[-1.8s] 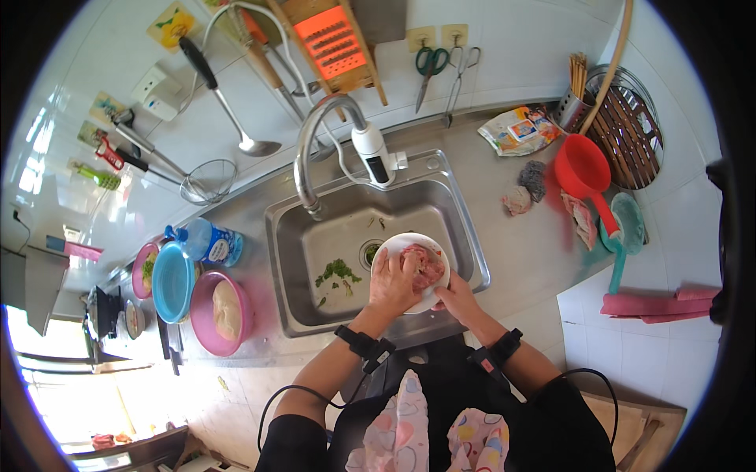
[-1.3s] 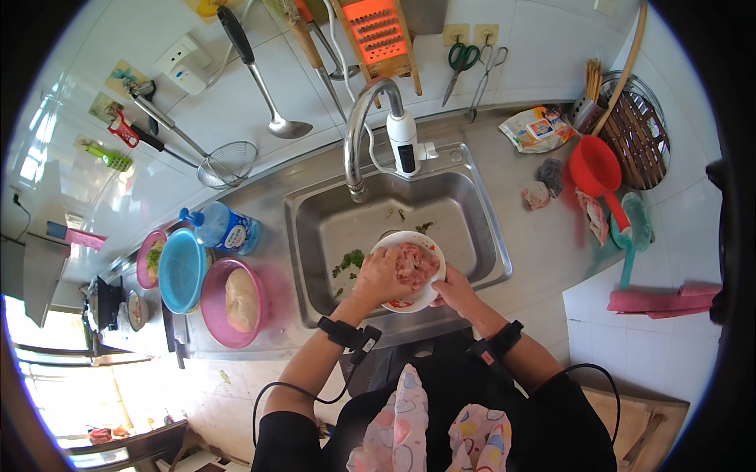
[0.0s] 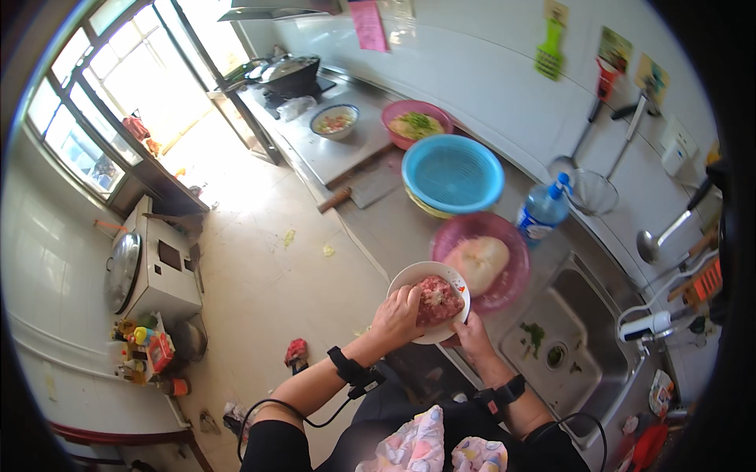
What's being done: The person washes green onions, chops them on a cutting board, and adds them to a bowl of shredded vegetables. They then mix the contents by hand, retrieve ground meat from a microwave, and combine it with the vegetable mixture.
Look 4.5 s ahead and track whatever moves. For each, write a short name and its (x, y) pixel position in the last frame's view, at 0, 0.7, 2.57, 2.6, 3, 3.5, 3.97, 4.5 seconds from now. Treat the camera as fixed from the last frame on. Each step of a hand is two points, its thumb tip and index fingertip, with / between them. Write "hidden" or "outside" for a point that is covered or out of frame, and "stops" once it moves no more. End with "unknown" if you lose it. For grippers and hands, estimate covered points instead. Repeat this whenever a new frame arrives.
small white bowl with red pattern: (429, 302) (331, 177) (331, 150) stops
lump of raw ground meat: (435, 300) (337, 180) (339, 134) (339, 131) (331, 119) stops
left hand: (422, 328)/(418, 291) (324, 192)/(324, 169) (325, 136)/(344, 121) (326, 135)/(345, 120) (335, 113)/(338, 111) (329, 123)/(343, 118) (332, 122)/(337, 117) (325, 129)/(336, 112)
right hand: (451, 322)/(449, 310) (350, 194)/(352, 189) (330, 143)/(351, 136) (330, 140)/(351, 132) (322, 120)/(336, 116) (329, 121)/(345, 120) (335, 121)/(348, 118) (340, 118)/(351, 118)

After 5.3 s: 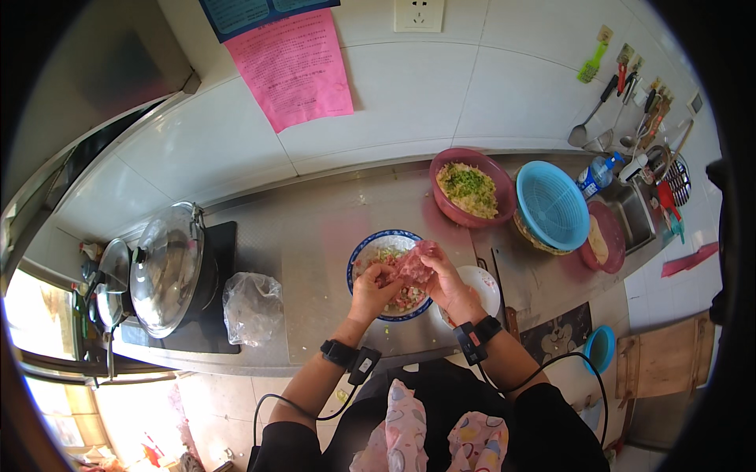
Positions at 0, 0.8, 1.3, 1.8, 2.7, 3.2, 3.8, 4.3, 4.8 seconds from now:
lump of raw ground meat: (416, 264) (411, 271) (408, 274) (406, 272) (410, 264) (406, 265) (410, 264) (429, 256) (420, 262)
left hand: (401, 284)/(395, 277) (394, 275)/(395, 268) (414, 269)/(404, 253) (393, 261)/(395, 255) (393, 266)/(396, 259) (396, 271)/(395, 261) (388, 268)/(392, 260) (380, 273)/(380, 254) (385, 270)/(391, 257)
right hand: (425, 255)/(420, 243) (431, 257)/(415, 260) (422, 258)/(413, 256) (421, 261)/(414, 259) (432, 249)/(416, 251) (423, 256)/(411, 257) (433, 256)/(418, 254) (448, 252)/(431, 244) (436, 257)/(424, 251)

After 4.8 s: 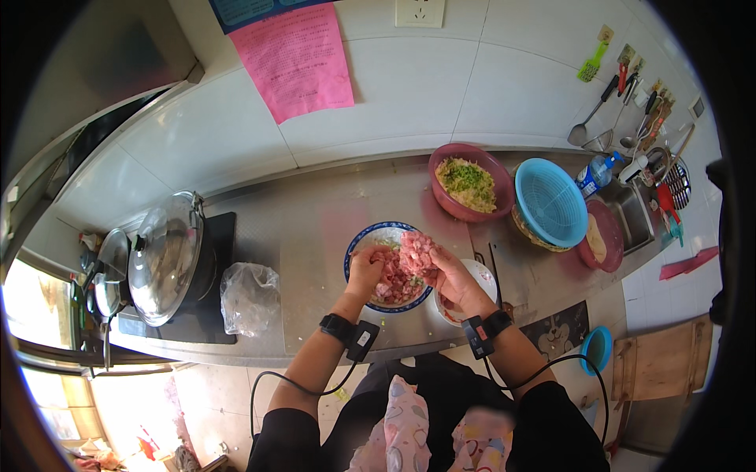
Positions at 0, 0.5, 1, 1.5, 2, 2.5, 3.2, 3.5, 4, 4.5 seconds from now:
lump of raw ground meat: (417, 254) (413, 265) (403, 252) (399, 257) (397, 259) (402, 262) (402, 262) (392, 266) (372, 256) (317, 251)
left hand: (383, 262)/(389, 249) (410, 277)/(411, 248) (403, 262)/(400, 251) (383, 247)/(386, 248) (387, 248)/(390, 244) (395, 264)/(398, 251) (399, 265)/(399, 253) (393, 277)/(387, 257) (374, 264)/(369, 249) (307, 252)/(311, 248)
right hand: (433, 249)/(422, 243) (414, 253)/(410, 256) (404, 252)/(402, 243) (398, 270)/(398, 249) (395, 281)/(400, 252) (405, 281)/(412, 251) (401, 281)/(407, 246) (416, 280)/(412, 246) (480, 305)/(481, 299) (495, 303)/(490, 290)

